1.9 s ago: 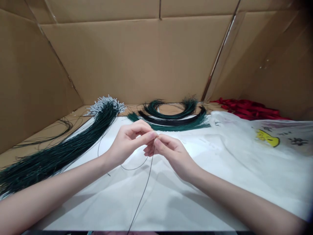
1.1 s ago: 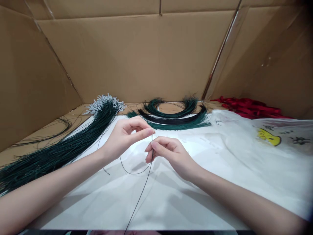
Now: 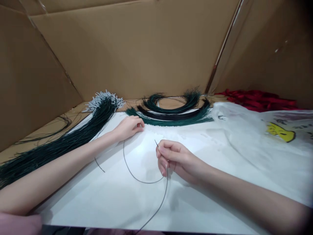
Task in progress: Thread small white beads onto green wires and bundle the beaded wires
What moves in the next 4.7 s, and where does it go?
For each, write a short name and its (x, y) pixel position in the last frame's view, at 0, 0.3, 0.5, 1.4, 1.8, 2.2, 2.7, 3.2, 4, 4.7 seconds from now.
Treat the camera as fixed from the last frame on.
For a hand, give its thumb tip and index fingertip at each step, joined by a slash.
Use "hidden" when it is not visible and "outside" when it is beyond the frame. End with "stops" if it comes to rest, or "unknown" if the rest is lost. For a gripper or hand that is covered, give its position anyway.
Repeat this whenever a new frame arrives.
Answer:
thin dark green wire strands: (167, 176) (172, 185) (175, 183) (179, 188) (179, 187) (179, 189) (179, 189) (180, 191) (181, 193) (179, 194)
small white bead: hidden hidden hidden (146, 159) (148, 159) (149, 160) (150, 160) (151, 160) (152, 160) (155, 158)
left hand: (144, 128)/(143, 128) (147, 129)/(145, 130) (146, 127)/(145, 129) (149, 159)/(145, 150) (150, 161)/(146, 150) (150, 161)/(147, 151) (151, 164)/(148, 153) (151, 164)/(149, 154) (151, 165)/(151, 155) (154, 163)/(155, 156)
right hand: (158, 148)/(160, 157) (156, 154)/(158, 163) (154, 154)/(157, 164) (153, 162)/(156, 168) (155, 163)/(158, 168) (154, 162)/(157, 168) (156, 163)/(157, 170) (156, 164)/(158, 170) (158, 164)/(161, 170) (159, 163)/(159, 169)

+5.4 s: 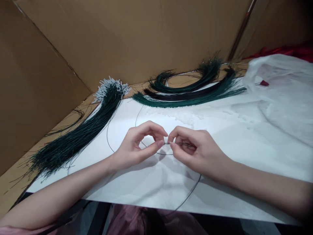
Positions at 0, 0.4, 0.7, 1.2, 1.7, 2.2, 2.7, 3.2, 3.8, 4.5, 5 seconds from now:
small white bead: hidden hidden hidden hidden (157, 139) (159, 142) (160, 142) (160, 143) (161, 142) (162, 144) (164, 143)
left hand: (164, 145)/(166, 138) (159, 130)/(161, 125) (156, 113)/(158, 113) (160, 114)/(160, 115) (157, 139)/(157, 138) (159, 141)/(158, 138) (161, 147)/(157, 139) (160, 147)/(158, 138) (162, 147)/(159, 140) (163, 149)/(163, 137) (166, 148)/(166, 139)
right hand: (173, 147)/(171, 148) (173, 146)/(175, 153) (171, 146)/(169, 153) (170, 145)/(169, 151) (171, 142)/(169, 148) (170, 143)/(170, 149) (169, 144)/(170, 150) stops

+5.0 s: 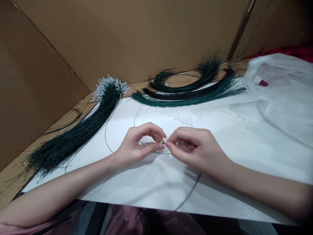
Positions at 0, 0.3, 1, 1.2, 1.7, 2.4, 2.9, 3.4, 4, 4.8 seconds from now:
left hand: (164, 148)/(165, 139) (164, 148)/(165, 140) (164, 148)/(166, 137) (165, 147)/(167, 137) (165, 144)/(169, 137) (162, 146)/(166, 139) (162, 146)/(165, 138) (159, 114)/(160, 113) (161, 113)/(162, 115) (158, 141)/(154, 130)

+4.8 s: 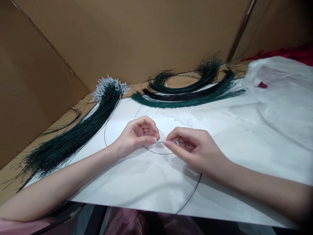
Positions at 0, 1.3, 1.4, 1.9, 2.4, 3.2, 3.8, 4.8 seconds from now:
small white bead: hidden hidden hidden hidden hidden hidden (162, 120) (158, 141)
left hand: (158, 142)/(154, 131) (142, 189)/(144, 191) (143, 186)/(143, 191) unknown
right hand: (166, 143)/(169, 148) (167, 140)/(170, 145) (167, 140)/(170, 145) (168, 139)/(174, 144) (168, 140)/(170, 145) (166, 143)/(170, 149) stops

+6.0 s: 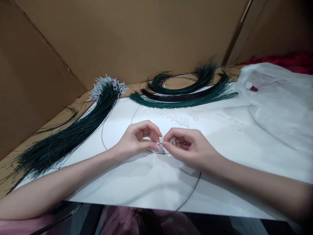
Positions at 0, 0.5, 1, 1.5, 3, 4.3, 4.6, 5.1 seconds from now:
left hand: (160, 150)/(159, 137) (160, 151)/(159, 137) (162, 151)/(160, 137) (163, 152)/(162, 137) (171, 150)/(168, 132) (167, 121)/(169, 119) (169, 117)/(171, 118) (229, 59)/(225, 66)

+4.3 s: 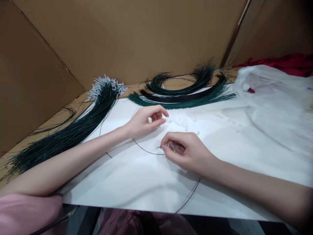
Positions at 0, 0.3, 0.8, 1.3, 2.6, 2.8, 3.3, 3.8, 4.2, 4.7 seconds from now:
left hand: (165, 123)/(168, 120) (167, 118)/(170, 119) (226, 62)/(222, 69) unknown
right hand: (166, 149)/(163, 152) (166, 150)/(164, 154) (165, 151)/(164, 154) (165, 152)/(164, 154) (165, 156)/(162, 159) (165, 157)/(163, 158) (165, 156)/(163, 157) (165, 156)/(163, 158) (163, 150)/(163, 153) (165, 145)/(165, 148)

